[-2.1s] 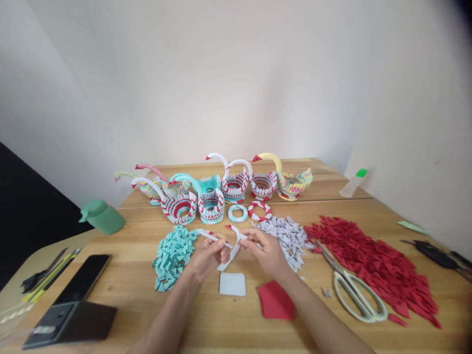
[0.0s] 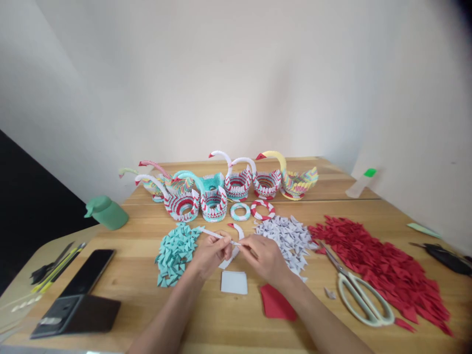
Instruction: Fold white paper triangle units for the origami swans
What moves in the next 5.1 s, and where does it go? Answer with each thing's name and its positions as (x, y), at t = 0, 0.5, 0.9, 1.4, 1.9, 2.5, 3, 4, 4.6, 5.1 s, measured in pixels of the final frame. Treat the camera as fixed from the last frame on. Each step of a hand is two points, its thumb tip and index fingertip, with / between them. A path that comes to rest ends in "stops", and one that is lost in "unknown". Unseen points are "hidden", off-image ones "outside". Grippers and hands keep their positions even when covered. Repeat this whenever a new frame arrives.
white paper swan neck with red beak: (219, 237) (219, 237) (220, 236) (220, 237) (220, 238) (221, 239) (222, 238) (209, 229) (245, 206) (241, 189)
left hand: (230, 236)/(229, 243) (230, 237)/(229, 244) (233, 239)/(230, 244) (230, 238)/(230, 244) (231, 239)/(231, 244) (235, 243)/(234, 246) (233, 240)/(232, 253) (234, 237)/(232, 248) (236, 244)/(237, 241) (227, 234)/(232, 235)
right hand: (242, 246)/(239, 248) (242, 247)/(237, 248) (242, 248)/(238, 250) (239, 244)/(238, 244) (238, 246)/(238, 245) (237, 248)/(240, 248) (244, 237)/(237, 246) (249, 231)/(245, 237) (247, 220)/(249, 222) (241, 198)/(244, 200)

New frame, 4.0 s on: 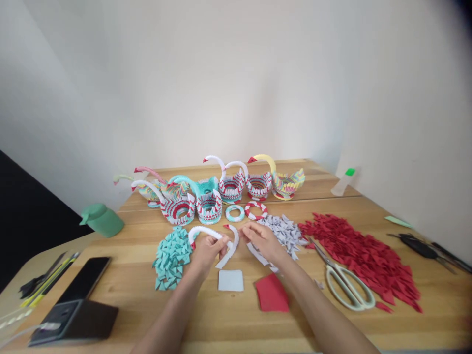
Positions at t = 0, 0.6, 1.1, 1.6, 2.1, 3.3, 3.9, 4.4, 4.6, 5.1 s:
white paper swan neck with red beak: (206, 230) (239, 206) (235, 191) (236, 193) (236, 193) (236, 193) hidden hidden hidden hidden
white paper swan neck with red beak: (235, 245) (235, 245) (235, 245) (235, 245) (235, 242) (240, 192) (238, 194) stops
left hand: (230, 236)/(228, 247) (231, 243)/(232, 240) (223, 234)/(228, 234) (223, 233)/(227, 234) (229, 257)/(224, 256) (220, 244)/(220, 238) (219, 246)/(221, 240) (220, 246)/(222, 240) (220, 248)/(222, 242) (224, 249)/(219, 258)
right hand: (243, 229)/(240, 236) (241, 219)/(243, 221) (236, 200)/(238, 202) (239, 198)/(239, 201) (245, 224)/(242, 223) (241, 199)/(245, 204) (239, 201)/(243, 206) (244, 196)/(248, 205) (255, 198)/(257, 208) (301, 292)/(299, 305)

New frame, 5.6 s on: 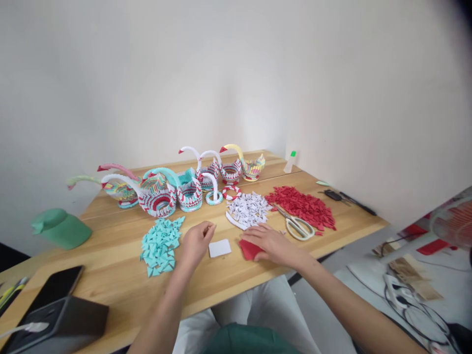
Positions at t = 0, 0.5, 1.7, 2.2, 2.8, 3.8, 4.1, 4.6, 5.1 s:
left hand: (213, 227)/(212, 237) (207, 273)/(209, 279) (235, 235)/(233, 225) (237, 235)/(234, 226) (237, 237)/(229, 225) unknown
right hand: (253, 258)/(241, 239) (249, 249)/(246, 244) (255, 251)/(246, 238) (262, 248)/(253, 229) (259, 246)/(248, 242) (272, 209)/(267, 206) (252, 219)/(248, 212) (246, 256)/(242, 239) (240, 253)/(235, 238)

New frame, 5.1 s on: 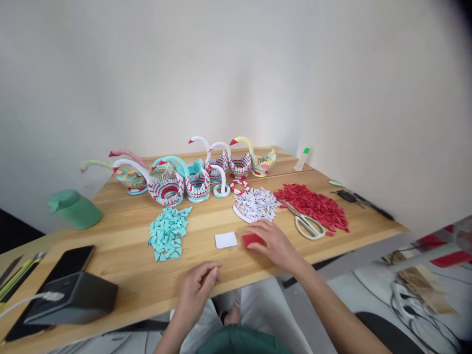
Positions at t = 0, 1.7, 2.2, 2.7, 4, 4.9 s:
small white paper sheet: (226, 240) (226, 240) (225, 242) (229, 227) (229, 205) (234, 211)
right hand: (248, 246)/(243, 231) (234, 241)/(233, 238) (235, 238)/(233, 241) (238, 221)/(235, 225) (237, 204)/(236, 207) (239, 206)/(237, 208)

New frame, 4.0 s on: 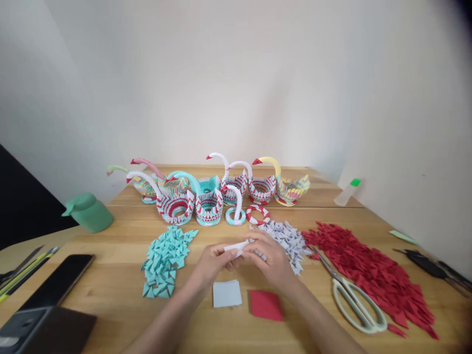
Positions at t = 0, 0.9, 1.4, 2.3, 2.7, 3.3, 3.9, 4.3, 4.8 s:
small white paper sheet: (237, 247) (243, 254) (241, 255) (244, 254) (242, 252) (239, 249) (239, 255) (240, 254) (235, 243)
left hand: (240, 249)/(242, 255) (241, 258)/(240, 264) (241, 258)/(240, 265) (244, 256)/(239, 266) (240, 253)/(236, 262) (237, 249)/(234, 260) (236, 248)/(234, 261) (237, 251)/(235, 262) (232, 249)/(232, 256)
right hand: (248, 250)/(245, 254) (250, 251)/(248, 251) (250, 251)/(249, 255) (247, 255)/(245, 242) (250, 252)/(248, 239) (245, 254)/(244, 241) (252, 253)/(247, 243) (249, 258)/(240, 260) (238, 245)/(240, 248)

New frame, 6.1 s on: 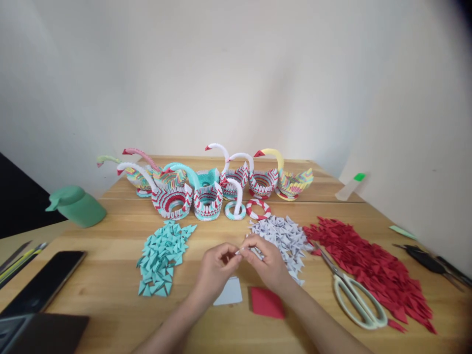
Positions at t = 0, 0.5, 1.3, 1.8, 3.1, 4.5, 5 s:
small white paper sheet: (239, 253) (243, 255) (235, 245) (234, 243) (235, 245) (235, 253) (235, 251)
left hand: (241, 255)/(241, 260) (243, 253)/(242, 258) (236, 246)/(237, 248) (232, 246)/(232, 254) (234, 249)/(234, 260) (235, 244)/(234, 254) (233, 245)/(233, 252)
right hand: (244, 247)/(243, 252) (246, 244)/(244, 252) (247, 248)/(238, 251) (246, 246)/(239, 248) (244, 244)/(244, 241) (245, 245)/(239, 247) (246, 250)/(238, 253)

